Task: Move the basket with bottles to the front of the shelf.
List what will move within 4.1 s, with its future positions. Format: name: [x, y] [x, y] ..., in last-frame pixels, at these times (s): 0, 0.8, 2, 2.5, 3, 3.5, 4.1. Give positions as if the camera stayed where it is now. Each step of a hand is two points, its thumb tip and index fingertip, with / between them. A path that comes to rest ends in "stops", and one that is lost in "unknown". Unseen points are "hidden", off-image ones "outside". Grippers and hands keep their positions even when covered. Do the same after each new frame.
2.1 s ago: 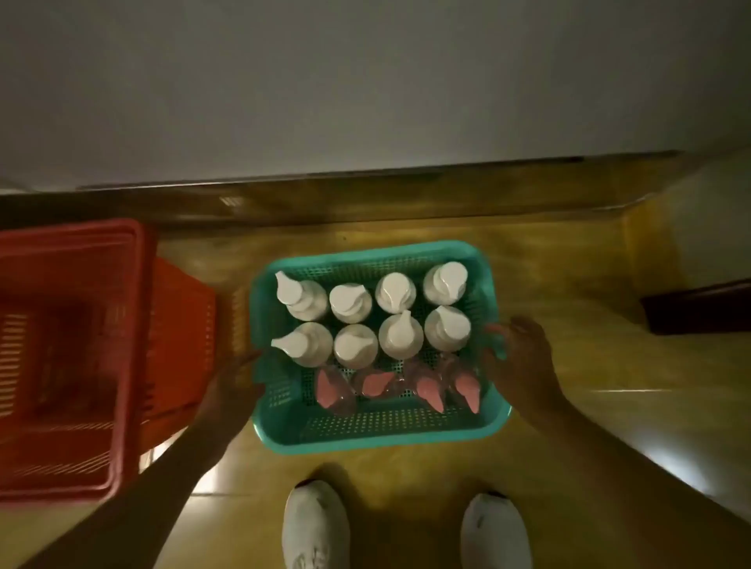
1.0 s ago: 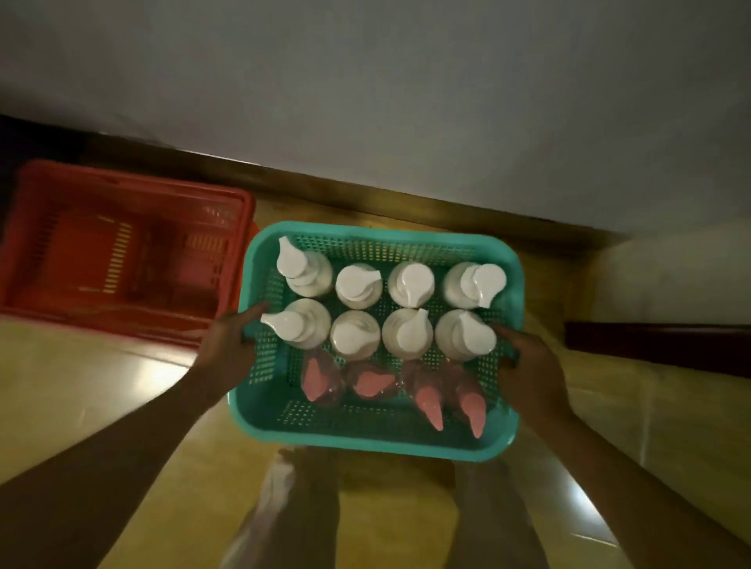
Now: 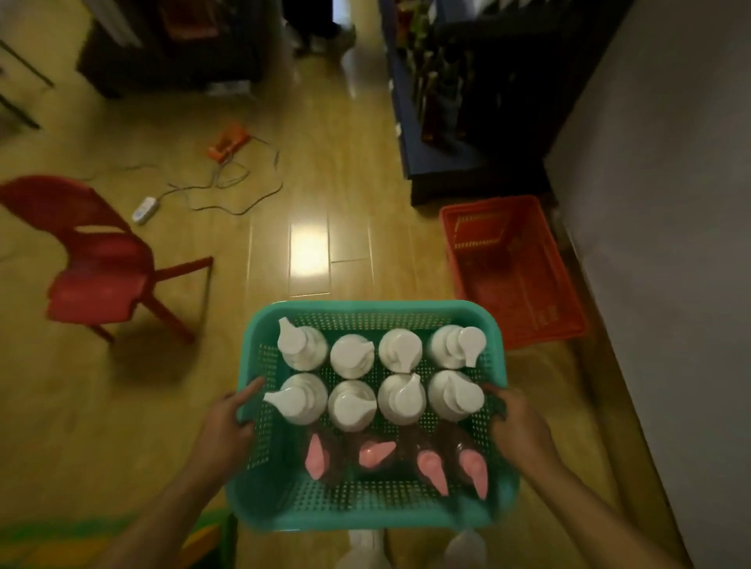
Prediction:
green plastic basket: [373, 414] [207, 396] [59, 369] [62, 402] [52, 419] [111, 427] [136, 439]
pink pump bottle: [465, 458] [286, 337] [49, 311] [11, 365] outside [65, 421] [108, 429]
pink pump bottle: [424, 459] [266, 370] [68, 324] [49, 368] [22, 402] [89, 413] [126, 425]
pink pump bottle: [373, 452] [232, 406] [83, 349] [83, 375] [61, 392] [118, 409] [146, 423]
pink pump bottle: [322, 458] [198, 453] [95, 365] [108, 377] [91, 379] [140, 400] [163, 417]
white pump bottle with blue label: [454, 395] [242, 321] [14, 353] outside outside [69, 454] [104, 458]
white pump bottle with blue label: [401, 398] [216, 363] [39, 370] [36, 420] [36, 438] [100, 441] [128, 450]
white pump bottle with blue label: [352, 405] [187, 407] [63, 386] [72, 417] [73, 420] [127, 429] [150, 440]
white pump bottle with blue label: [300, 399] [143, 452] [83, 416] [105, 428] [117, 409] [159, 425] [176, 438]
left hand: [247, 421]/[262, 376] [129, 518]/[100, 478] [163, 434]/[129, 466] unknown
right hand: [494, 421]/[472, 383] [278, 301]/[248, 308] outside outside outside [53, 452]/[63, 456] [89, 453]/[94, 465]

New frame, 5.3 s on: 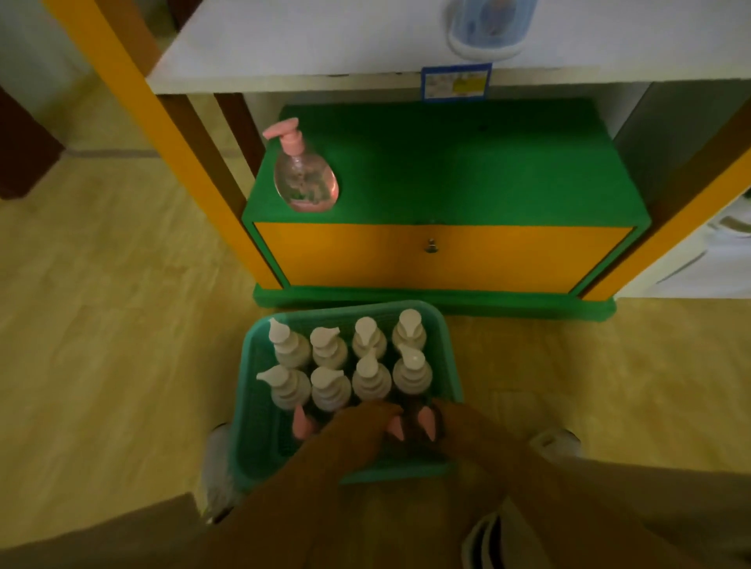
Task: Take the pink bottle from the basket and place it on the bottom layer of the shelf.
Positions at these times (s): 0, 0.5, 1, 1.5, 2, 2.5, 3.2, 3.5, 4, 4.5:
pink pump bottle: [426, 424] [422, 430] [444, 344] [420, 200] [401, 186] [379, 170] stops
pink pump bottle: [395, 428] [397, 431] [407, 388] [353, 256] [305, 257] [309, 265] [354, 240] [401, 223] [434, 213] [472, 164]
left hand: [391, 437]/[405, 419] [394, 425]/[404, 409] [410, 370]/[405, 365] [355, 222]/[362, 200] [306, 228]/[312, 209] [308, 242]/[316, 222] [348, 215]/[358, 199] [395, 188]/[412, 177] [409, 178]/[426, 139] [363, 269]/[383, 258]
right hand: [447, 399]/[439, 404] [415, 417]/[414, 397] [429, 356]/[434, 330] [394, 202]/[408, 168] [405, 179]/[403, 178] [378, 166]/[370, 147] [360, 227]/[353, 182] [398, 246]/[384, 164] [411, 226]/[418, 204] [446, 164]/[473, 150]

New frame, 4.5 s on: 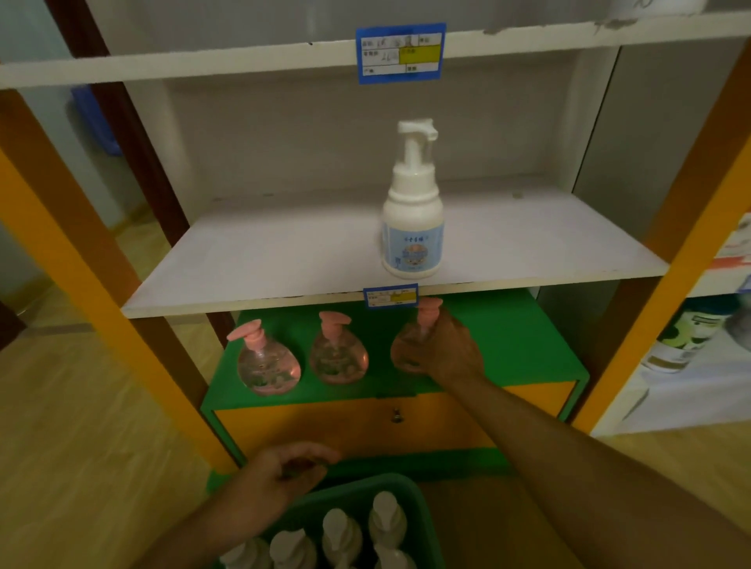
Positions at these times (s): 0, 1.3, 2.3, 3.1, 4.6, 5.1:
pink pump bottle: outside outside outside [409, 418] [485, 343] [487, 339]
pink pump bottle: outside outside outside [300, 462] [371, 467] [369, 467]
left hand: [325, 469]/[344, 458] outside outside [317, 403]/[330, 412] [398, 436]/[393, 431] [393, 440]/[385, 451]
right hand: [398, 346]/[419, 331] outside outside [407, 435]/[409, 392] [475, 331]/[487, 323] [474, 332]/[495, 317]

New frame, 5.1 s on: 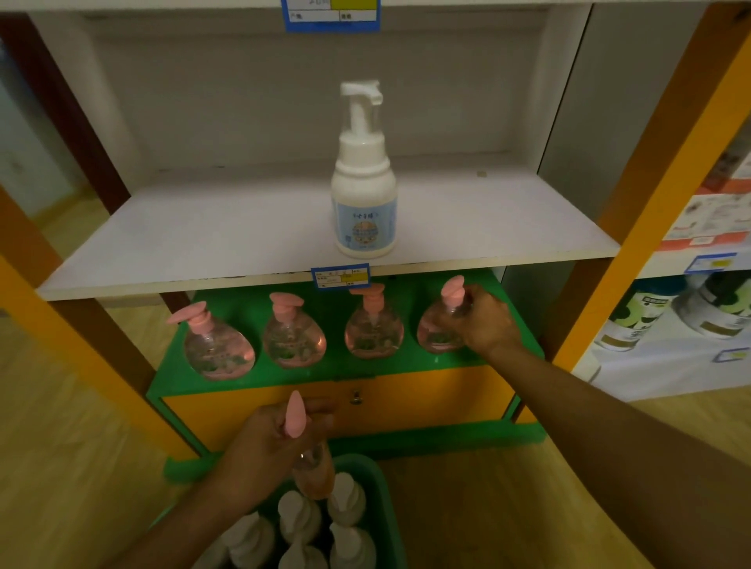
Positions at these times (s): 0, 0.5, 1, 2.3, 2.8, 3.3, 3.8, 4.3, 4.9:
pink pump bottle: [309, 455] [327, 436] [478, 354] [509, 318] [504, 317] [503, 316] [501, 315] [506, 312] [506, 312]
white pump bottle with blue label: [302, 557] [302, 557] [302, 557] [302, 557] [302, 557] [302, 557] [302, 557] [302, 557] outside
left hand: [331, 428]/[331, 436] [350, 394]/[361, 377] [506, 349]/[493, 317] [408, 412]/[413, 391] [412, 407]/[416, 394] [414, 417]/[419, 412] [383, 410]/[395, 397] [293, 442]/[304, 422] outside/[301, 546]
right hand: [432, 314]/[454, 298] [452, 328]/[464, 302] [470, 373]/[465, 334] [501, 302]/[519, 281] [492, 300]/[515, 307] [493, 292]/[516, 296] [495, 301]/[520, 298] [332, 433]/[330, 417] outside/[339, 531]

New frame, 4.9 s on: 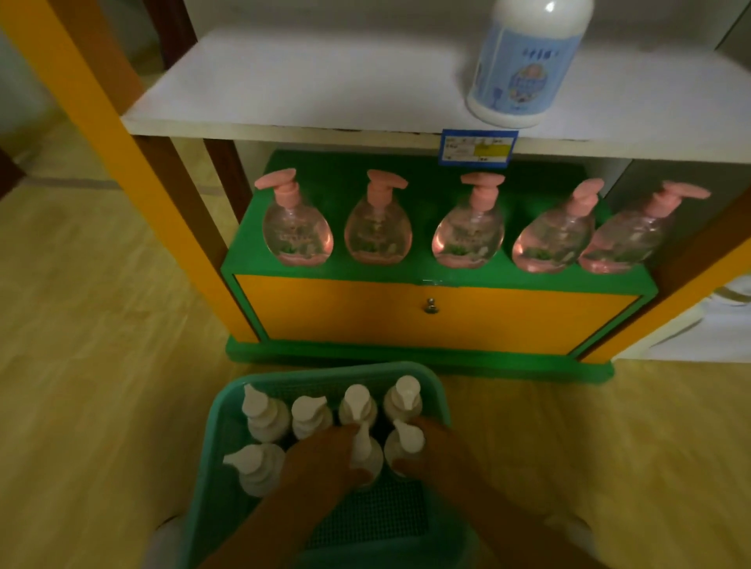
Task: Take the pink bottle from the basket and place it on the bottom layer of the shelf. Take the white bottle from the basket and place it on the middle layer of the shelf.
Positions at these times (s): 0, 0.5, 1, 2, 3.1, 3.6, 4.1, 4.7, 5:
white pump bottle with blue label: [405, 448] [426, 444] [592, 198] [690, 15] [674, 31] [680, 23] [655, 33] stops
white pump bottle with blue label: [364, 455] [371, 450] hidden hidden hidden hidden hidden outside hidden
left hand: [371, 465]/[363, 432] [380, 440]/[377, 423] [572, 79]/[562, 14] outside outside outside outside outside outside
right hand: [393, 458]/[402, 426] [409, 442]/[418, 412] [601, 135]/[615, 121] outside outside outside outside outside outside

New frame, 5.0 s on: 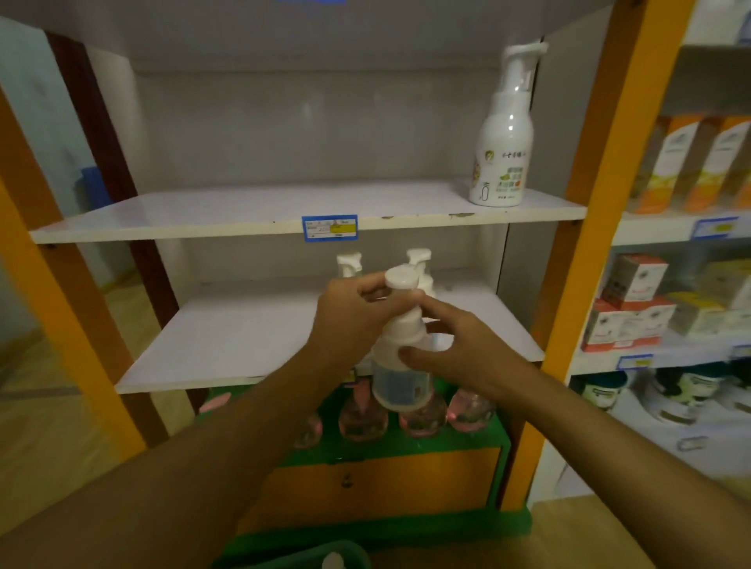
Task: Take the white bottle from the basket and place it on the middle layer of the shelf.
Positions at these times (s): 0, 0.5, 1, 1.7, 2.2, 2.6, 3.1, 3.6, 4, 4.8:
white pump bottle with blue label: [401, 348] [493, 320] [486, 308] [485, 308] stops
white pump bottle with blue label: hidden hidden hidden hidden hidden hidden outside outside outside [224, 364]
white pump bottle with blue label: hidden hidden hidden hidden hidden hidden outside outside outside [128, 392]
left hand: [417, 293]/[410, 271] [382, 339]/[397, 334] [351, 368]/[369, 368] [354, 375]/[374, 377] [351, 380]/[372, 379] [347, 405]/[357, 390] outside outside outside [164, 335]/[166, 318]
right hand: [396, 351]/[393, 299] [477, 295]/[488, 275] [469, 278]/[493, 265] [481, 292]/[490, 271] [484, 293]/[506, 273] [387, 376]/[387, 361] outside outside outside [232, 348]/[232, 317]

